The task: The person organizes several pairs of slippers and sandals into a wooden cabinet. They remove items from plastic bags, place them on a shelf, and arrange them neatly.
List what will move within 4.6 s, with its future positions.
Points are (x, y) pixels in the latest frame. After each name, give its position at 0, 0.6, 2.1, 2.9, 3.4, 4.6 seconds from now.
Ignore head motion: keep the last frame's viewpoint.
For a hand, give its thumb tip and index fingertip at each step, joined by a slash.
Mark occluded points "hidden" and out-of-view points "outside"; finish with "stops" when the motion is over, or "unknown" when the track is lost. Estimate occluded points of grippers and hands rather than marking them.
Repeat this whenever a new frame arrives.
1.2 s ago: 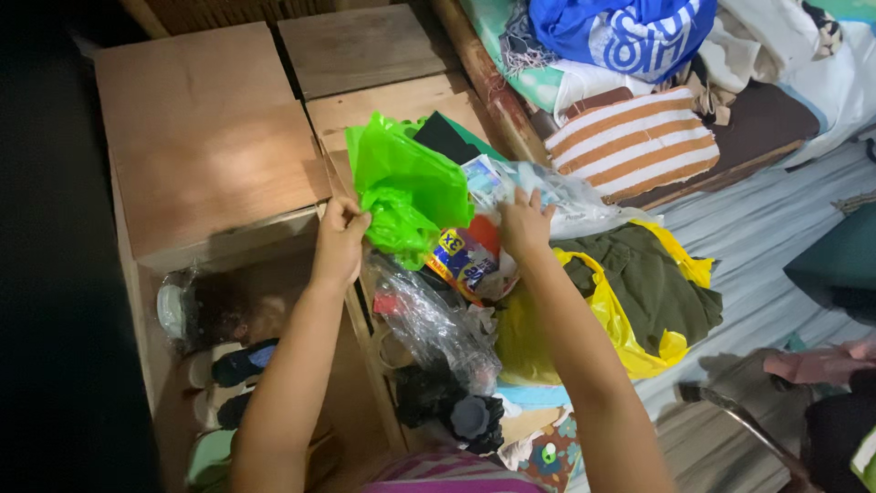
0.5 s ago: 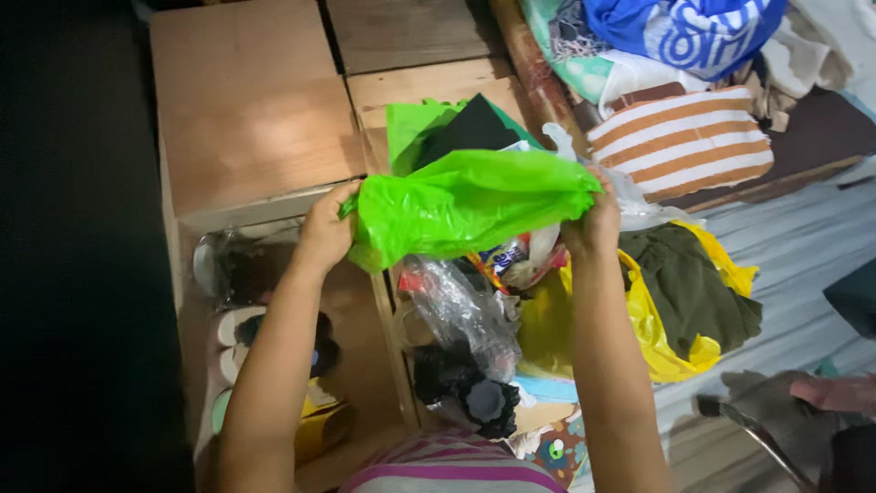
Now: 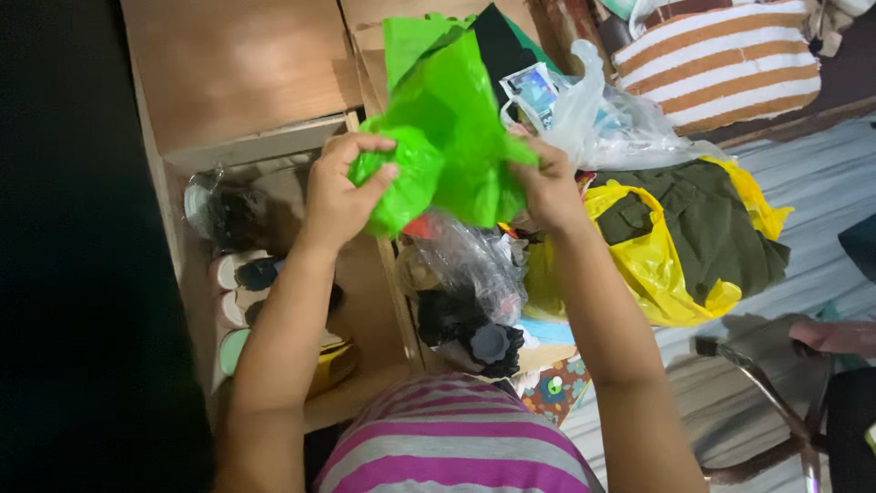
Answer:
bright green plastic bag: (441, 144) (390, 159) (434, 211) (423, 216) (409, 217) (384, 188)
bunch of clear and white plastic bags: (609, 126) (609, 126) (592, 144) (656, 89) (502, 164) (402, 230)
left hand: (388, 169)/(383, 142) (337, 206)/(342, 203) (427, 182)/(402, 116) (450, 187)/(462, 128) (470, 209)/(487, 168) (329, 212)/(332, 210)
right hand: (515, 152)/(506, 141) (392, 233)/(395, 226) (584, 180)/(609, 145) (749, 163)/(776, 109) (521, 177)/(546, 128) (459, 225)/(428, 196)

